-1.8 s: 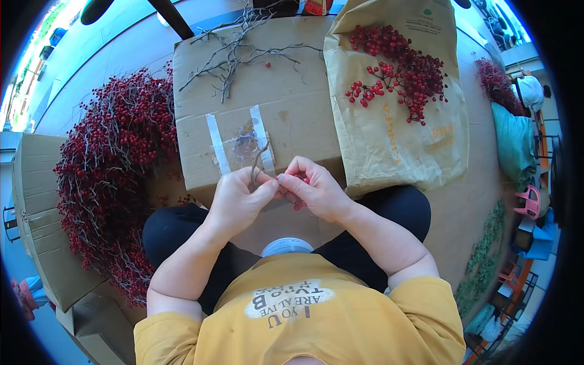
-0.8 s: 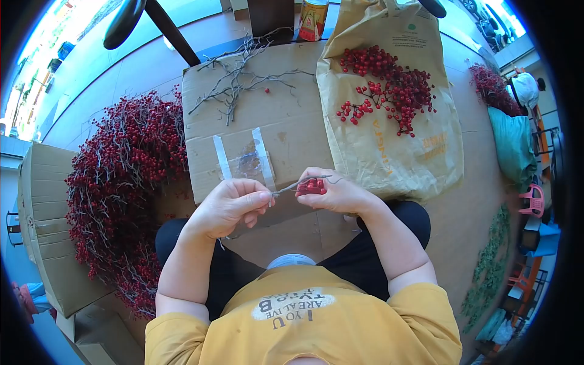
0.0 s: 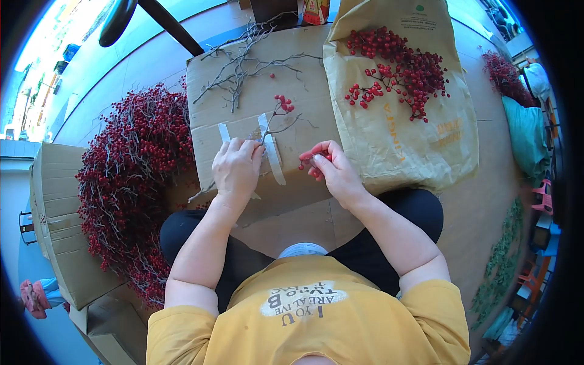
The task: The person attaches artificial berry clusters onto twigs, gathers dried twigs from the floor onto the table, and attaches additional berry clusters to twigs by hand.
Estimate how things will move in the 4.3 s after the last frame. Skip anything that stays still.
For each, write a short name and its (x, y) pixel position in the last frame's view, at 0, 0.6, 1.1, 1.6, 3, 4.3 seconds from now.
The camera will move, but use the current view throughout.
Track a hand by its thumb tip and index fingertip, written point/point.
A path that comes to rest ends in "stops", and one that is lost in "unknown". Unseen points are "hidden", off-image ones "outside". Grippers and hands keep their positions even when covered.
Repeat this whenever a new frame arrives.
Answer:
gray branching twig: (260, 141) (263, 144) (264, 141) (267, 139) (288, 158) (306, 142)
red berry cluster: (284, 104) (264, 101) (252, 95) (266, 86) (296, 104) (416, 98)
red berry cluster: (311, 168) (289, 171) (293, 162) (301, 165) hidden (351, 124)
left hand: (261, 149)/(256, 148) (263, 158)/(265, 162) (266, 157)/(271, 157) (267, 156)/(271, 155) (288, 175)/(285, 173) (284, 166)/(280, 158)
right hand: (315, 156)/(314, 153) (292, 159)/(297, 161) (288, 172)/(283, 149) (296, 168)/(292, 156) (299, 180)/(299, 171) (307, 136)/(311, 133)

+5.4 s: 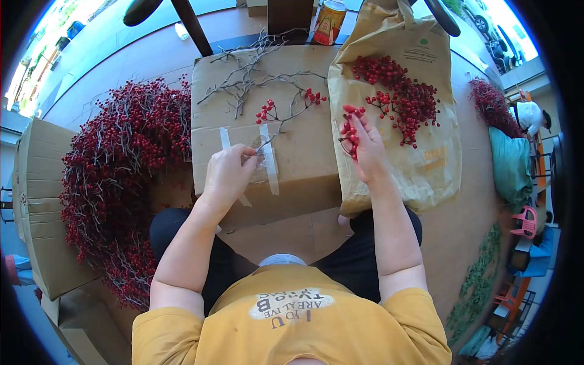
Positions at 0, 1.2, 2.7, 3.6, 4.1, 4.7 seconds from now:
gray branching twig: (267, 141) (287, 164) (300, 165) (312, 179) (304, 175) (308, 173)
red berry cluster: (313, 97) (350, 94) (363, 116) (381, 163) (379, 130) (362, 129)
red berry cluster: (266, 111) (294, 123) (308, 127) (334, 141) (316, 143) (311, 139)
red berry cluster: (351, 128) (309, 180) (318, 182) (318, 190) stops
red berry cluster: (350, 144) (321, 194) (329, 198) (328, 207) (326, 208) (323, 212)
left hand: (253, 157)/(251, 153) (276, 176)/(280, 173) (281, 180)/(286, 180) (290, 194)/(291, 192) stops
right hand: (355, 117)/(343, 111) (305, 168)/(302, 175) (309, 172)/(306, 175) (308, 181)/(309, 191) (307, 178)/(302, 190) (305, 182)/(299, 189)

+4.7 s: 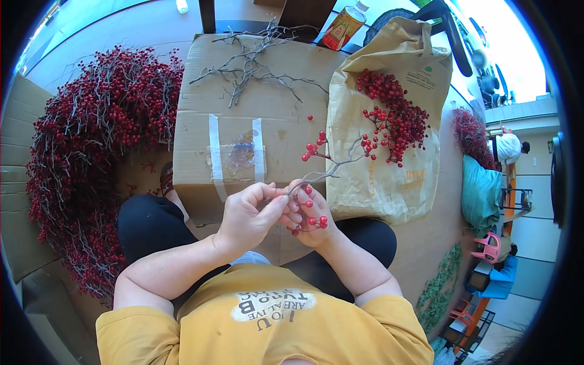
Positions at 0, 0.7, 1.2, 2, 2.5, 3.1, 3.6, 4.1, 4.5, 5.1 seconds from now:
gray branching twig: (306, 181) (312, 176) (265, 116) (277, 132) (270, 133) (266, 132) (277, 141) (274, 147) (278, 148) (190, 193)
red berry cluster: (369, 146) (404, 152) (365, 136) (315, 119) (309, 118) (309, 118) (322, 120) (319, 123) (322, 124) (233, 183)
red berry cluster: (315, 146) (352, 124) (304, 65) (309, 71) (316, 73) (314, 72) (314, 78) (312, 78) (314, 78) (196, 133)
red berry cluster: (308, 196) (333, 177) (261, 100) (273, 119) (270, 119) (267, 117) (277, 122) (276, 124) (279, 125) (196, 186)
red berry cluster: (316, 222) (338, 209) (322, 181) (316, 178) (295, 186) (290, 184) (289, 181) (285, 182) (288, 183) (211, 220)
left hand: (284, 200)/(285, 200) (275, 183)/(288, 201) (252, 143)/(256, 151) (248, 164)/(241, 158) (253, 159)/(245, 153) (247, 156)/(240, 151) (264, 168)/(264, 169) (266, 171)/(267, 174) (271, 177)/(270, 178) (189, 220)/(180, 220)
right hand: (301, 189)/(293, 195) (330, 172)/(321, 171) (330, 153)/(317, 158) (309, 175)/(303, 166) (293, 176)/(290, 182) (288, 175)/(284, 178) (289, 170)/(283, 173) (286, 170)/(280, 179) (288, 174)/(283, 176) (301, 172)/(284, 158)

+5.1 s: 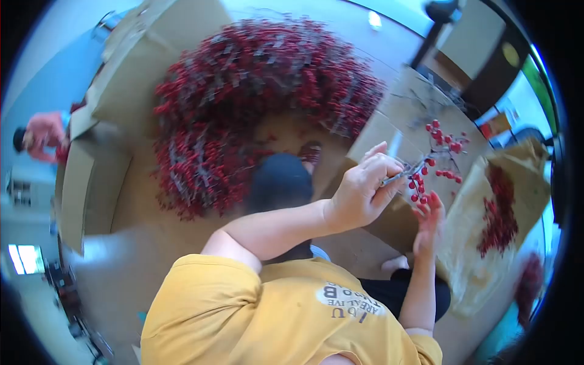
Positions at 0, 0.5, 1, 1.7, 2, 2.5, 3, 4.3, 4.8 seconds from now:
gray branching twig: (418, 165) (162, 149) hidden hidden hidden hidden hidden hidden hidden
heap of red berry branches: (203, 169) (203, 169) (203, 169) (193, 172) (187, 179) (186, 175) (193, 183) (181, 185) (170, 186)
left hand: (399, 181)/(398, 175) (168, 179)/(168, 180) (200, 166)/(196, 158) (225, 163)/(220, 151) (212, 169)/(209, 160) (213, 169)/(213, 161) (258, 181)/(260, 173) (238, 200)/(239, 188) (248, 211)/(244, 197)
right hand: (441, 208)/(433, 193) (418, 212)/(414, 206) (413, 223)/(411, 219) (398, 211)/(397, 211) (398, 212)/(397, 211) (395, 216)/(393, 215) (384, 222)/(382, 222) (381, 227)/(382, 227) (424, 254)/(416, 263)

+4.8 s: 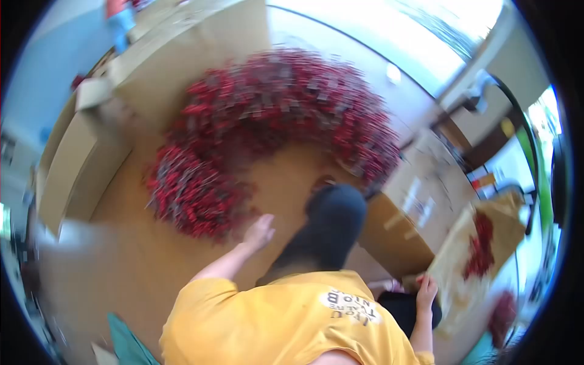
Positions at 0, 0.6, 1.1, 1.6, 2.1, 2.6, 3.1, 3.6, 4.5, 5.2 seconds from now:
bundle of dried gray twigs: hidden (383, 331) (383, 331) (383, 331) (388, 336) (382, 332) (385, 356) outside outside (426, 363)
left hand: (273, 231)/(271, 217) (422, 255)/(433, 253) (441, 292)/(448, 294) (444, 342)/(446, 344) (406, 342)/(411, 331) (422, 348)/(420, 343) (433, 338)/(433, 334) (439, 345)/(436, 340) (435, 335)/(420, 343) outside
right hand: (427, 274)/(420, 282) outside (380, 356)/(371, 358) (370, 358)/(356, 358) (392, 335)/(372, 347) (390, 330)/(378, 343) (393, 357)/(389, 362) outside outside (414, 361)/outside

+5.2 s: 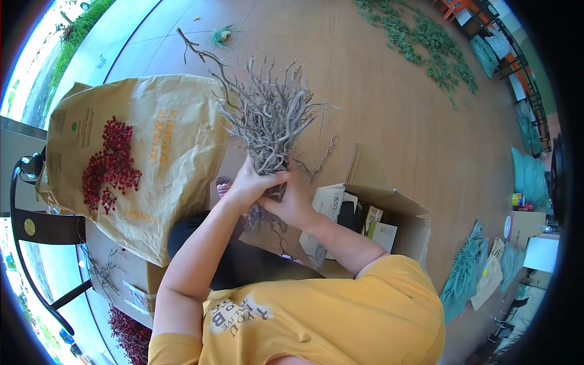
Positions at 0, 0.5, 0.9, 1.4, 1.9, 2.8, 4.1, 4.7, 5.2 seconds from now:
bundle of dried gray twigs: (270, 128) (208, 130) (111, 146) (25, 269) (49, 275) (73, 296) (78, 275) (74, 264) (78, 268)
left hand: (286, 174)/(274, 151) (216, 165)/(216, 137) (92, 162)/(111, 129) unknown
right hand: (262, 201)/(293, 152) (285, 196)/(283, 152) (334, 154)/(328, 149) (273, 182)/(269, 178) (226, 204)/(224, 202) (195, 182)/(196, 175) (101, 271)/(87, 269) (95, 270)/(86, 267) (100, 270)/(90, 267)

